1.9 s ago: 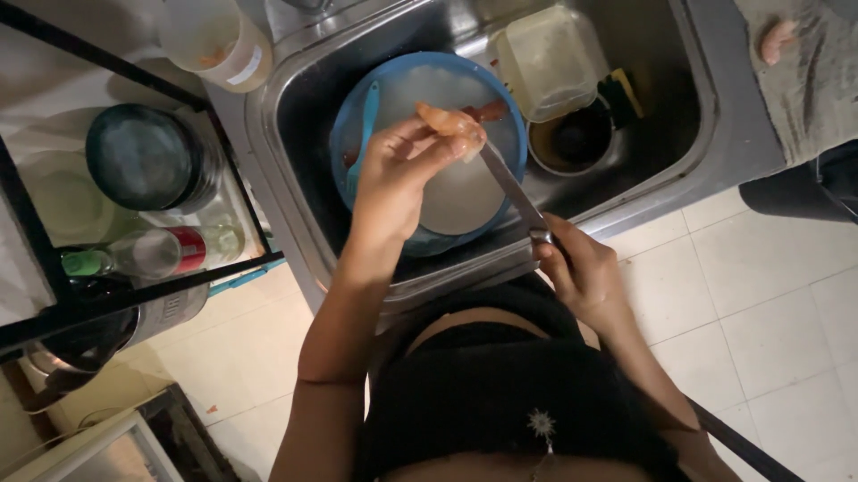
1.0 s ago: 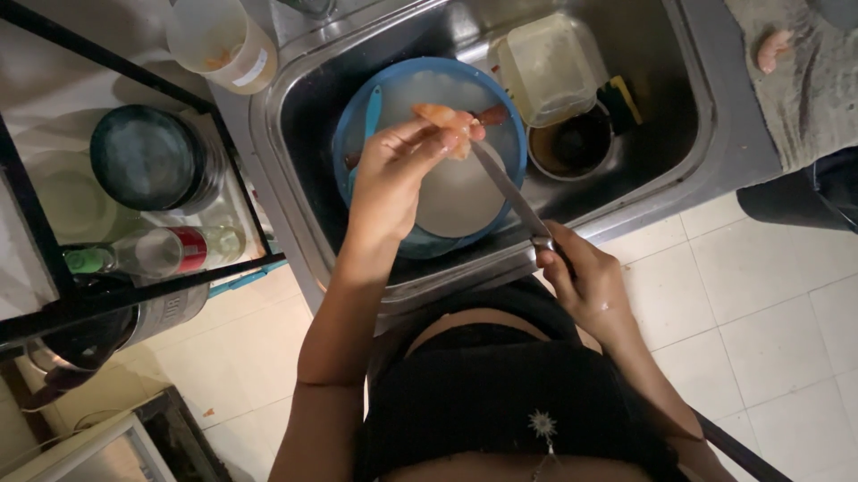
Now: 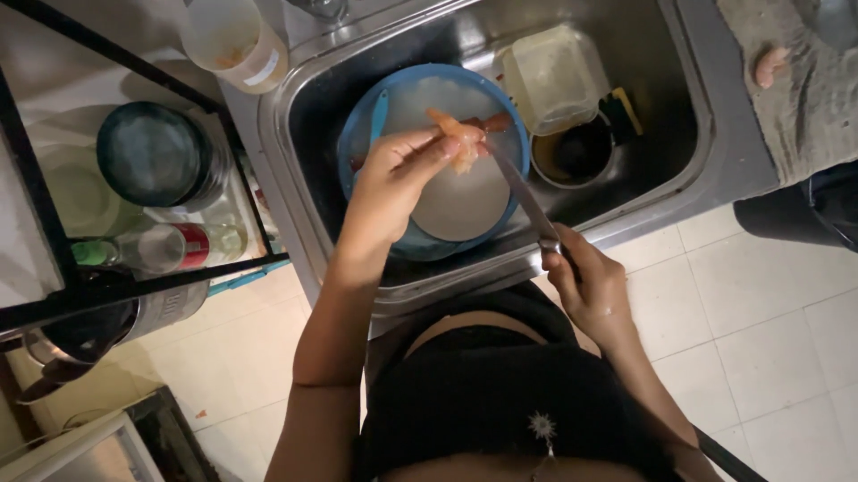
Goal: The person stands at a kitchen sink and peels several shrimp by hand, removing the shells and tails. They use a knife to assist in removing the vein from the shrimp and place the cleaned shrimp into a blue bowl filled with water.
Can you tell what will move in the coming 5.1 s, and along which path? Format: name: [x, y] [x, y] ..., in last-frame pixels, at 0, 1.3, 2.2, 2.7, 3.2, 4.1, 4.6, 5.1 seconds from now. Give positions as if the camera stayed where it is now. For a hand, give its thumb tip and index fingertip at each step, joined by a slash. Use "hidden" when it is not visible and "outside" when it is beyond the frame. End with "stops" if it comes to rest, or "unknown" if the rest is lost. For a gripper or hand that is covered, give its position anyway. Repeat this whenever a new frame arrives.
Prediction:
kitchen knife: [532, 210] [520, 217] [520, 220] [518, 221] [512, 214] [632, 144] [857, 115] [841, 105]
shrimp: [460, 135] [467, 153] [455, 150] [462, 158] [470, 157] [484, 136] [497, 118] [504, 111]
left hand: [464, 138]/[478, 145] [472, 153]/[490, 158] [469, 170]/[466, 184] [476, 168]/[480, 156] [477, 159]/[487, 149] [469, 122]/[482, 117] [482, 113]/[496, 94] [489, 110]/[495, 91]
right hand: [549, 255]/[547, 227] [539, 257]/[537, 230] [538, 261]/[536, 233] [537, 261]/[535, 230] [527, 254]/[525, 226] [640, 202]/[627, 184] [836, 151]/outside [710, 95]/[715, 74]

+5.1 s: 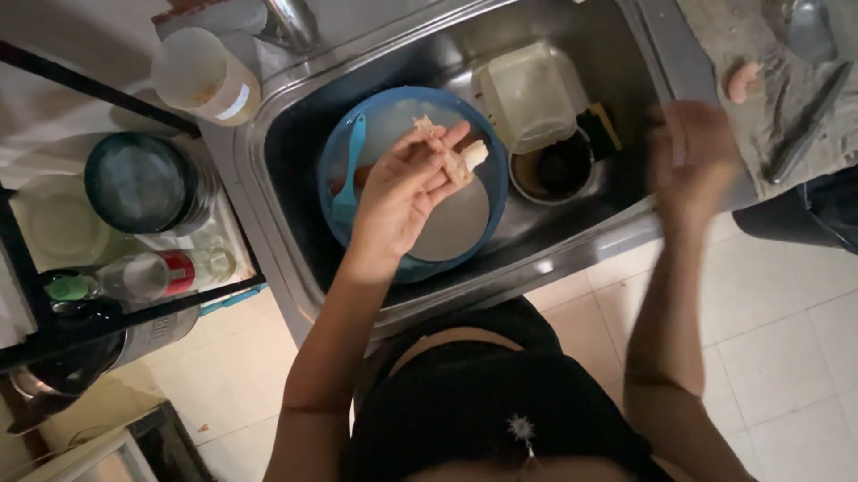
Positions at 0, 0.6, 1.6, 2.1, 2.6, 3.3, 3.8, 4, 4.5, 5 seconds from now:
shrimp: [453, 155] [437, 153] [431, 161] [424, 164] [436, 171] [405, 163] [388, 164] [385, 169] [399, 164] [405, 167]
left hand: [438, 156]/[444, 136] [416, 179]/[409, 153] [401, 182]/[398, 161] [418, 198]/[398, 173] [430, 208]/[413, 180] [390, 190]/[371, 160] [356, 183]/[350, 141] [348, 187]/[344, 143] [373, 181]/[365, 141] [382, 188]/[377, 149]
right hand: [666, 128]/[670, 108] [447, 188]/[447, 183] [440, 205]/[431, 194] [426, 204]/[424, 194] [445, 199]/[459, 195] [479, 182]/[493, 170] [461, 215]/[441, 198] [462, 218]/[458, 212] [410, 192]/[406, 190] [442, 191]/[434, 195]

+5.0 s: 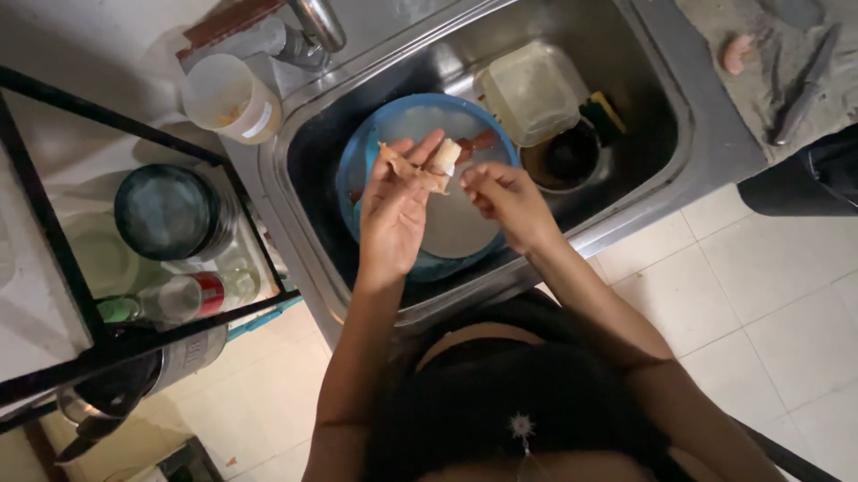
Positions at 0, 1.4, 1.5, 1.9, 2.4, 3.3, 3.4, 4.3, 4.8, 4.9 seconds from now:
shrimp: [425, 169] hidden hidden [759, 86] stops
shrimp: [736, 52] [752, 46] [738, 46] [651, 45] [440, 169] [400, 191] [398, 192] [403, 194] [403, 198] [402, 203]
left hand: [417, 178]/[409, 141] [411, 215]/[417, 203] [403, 219]/[408, 206] [416, 209]/[427, 203] [444, 189]/[433, 173] [419, 204]/[412, 190] [428, 205]/[415, 193] [414, 200]/[409, 197] [411, 195]/[404, 174] [418, 203]/[406, 179]
right hand: [469, 180]/[462, 185] [741, 57]/[743, 61] [737, 50]/[742, 51] [625, 79]/[636, 70] [444, 192]/[442, 167] [424, 198]/[422, 182] [419, 200]/[423, 183] [423, 191]/[429, 184] [425, 193]/[424, 183] [430, 191]/[422, 181]

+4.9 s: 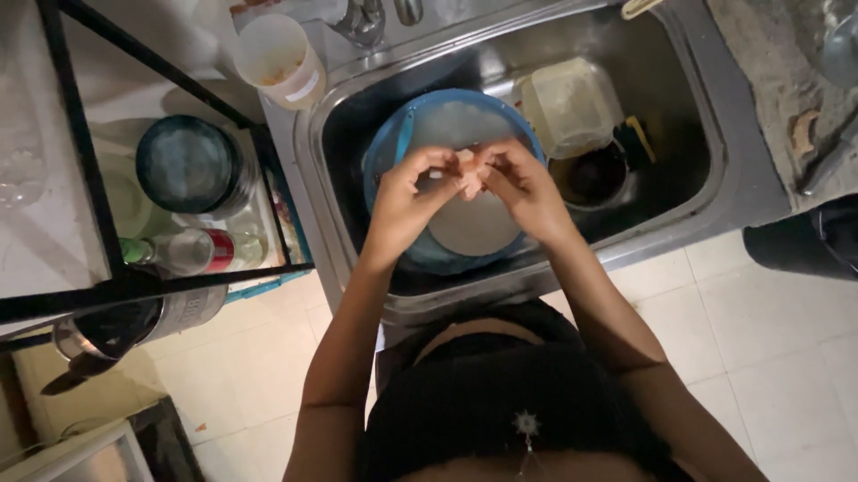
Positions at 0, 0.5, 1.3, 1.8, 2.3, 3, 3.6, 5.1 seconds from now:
shrimp: [469, 173] [465, 172] [468, 162] [444, 156] [455, 155] [463, 165] [462, 182] [457, 165]
left hand: [468, 182]/[460, 157] [479, 181]/[469, 155] [463, 174]/[454, 162] [444, 164]/[445, 151] [456, 161]/[452, 149] [458, 178]/[460, 161] [458, 198]/[461, 185] [451, 181]/[443, 166]
right hand: [481, 172]/[476, 161] [481, 166]/[476, 161] [473, 167]/[477, 154] [497, 154]/[492, 148] [454, 180]/[457, 163] [463, 187]/[470, 178] [459, 207]/[469, 193] [465, 187]/[472, 195]

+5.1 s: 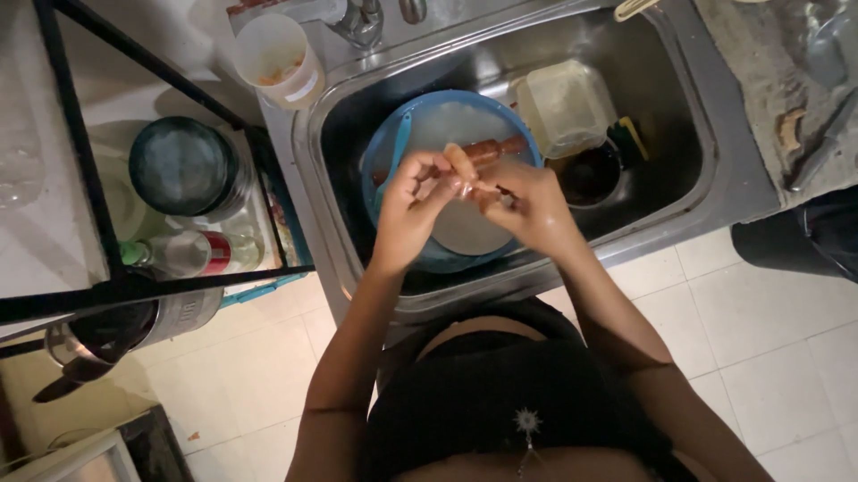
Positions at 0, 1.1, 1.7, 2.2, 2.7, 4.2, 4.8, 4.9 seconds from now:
kitchen knife: [824, 141] [824, 141] [824, 141] outside [573, 222] [562, 231] stops
shrimp: [461, 165] [467, 152] [504, 160] [518, 141] [508, 126] [519, 139] [509, 146] [512, 153]
left hand: [455, 180]/[447, 165] [476, 164]/[454, 141] [509, 170]/[507, 168] [515, 144]/[515, 146] [500, 127]/[500, 133] [509, 147]/[517, 147] [522, 164]/[513, 134] [532, 167]/[520, 136]
right hand: [469, 186]/[476, 194] [479, 191]/[479, 172] [702, 146]/[701, 134] [828, 192]/[855, 173] [571, 275]/[593, 243] [566, 284]/[584, 255] [573, 285]/[588, 254] [573, 284]/[588, 252]

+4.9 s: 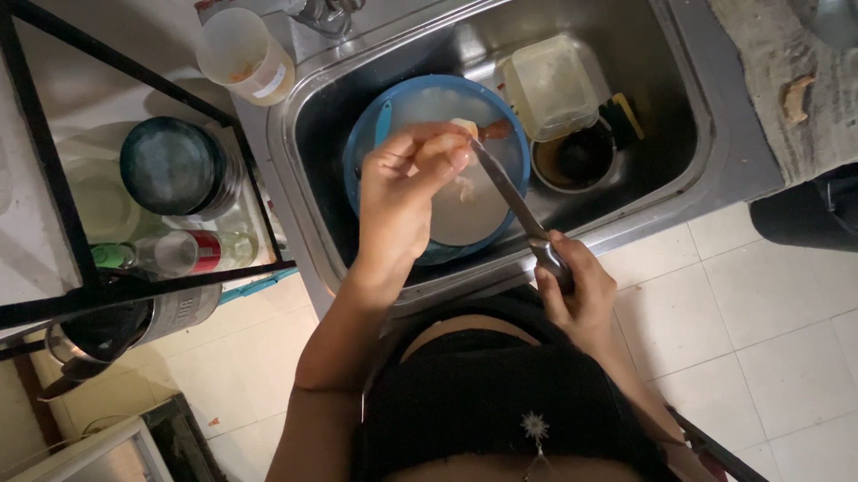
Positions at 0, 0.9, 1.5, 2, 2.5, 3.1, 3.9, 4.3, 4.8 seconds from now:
shrimp: [449, 139] [431, 150] [443, 156] [437, 155] [426, 171] [432, 142] [420, 131] [427, 141] [428, 145]
left hand: [470, 154]/[458, 121] [455, 168]/[452, 140] [475, 188]/[470, 159] [456, 189]/[466, 157] [457, 196]/[459, 184] [451, 167]/[433, 121] [422, 137]/[414, 107] [439, 148]/[440, 119] [445, 158]/[445, 126]
right hand: [540, 271]/[554, 238] [559, 275]/[564, 247] [556, 270]/[562, 252] [557, 271]/[561, 255] [550, 271]/[551, 250] [540, 258]/[550, 227] [544, 270]/[552, 231] [541, 263]/[548, 232] [541, 261]/[545, 230]

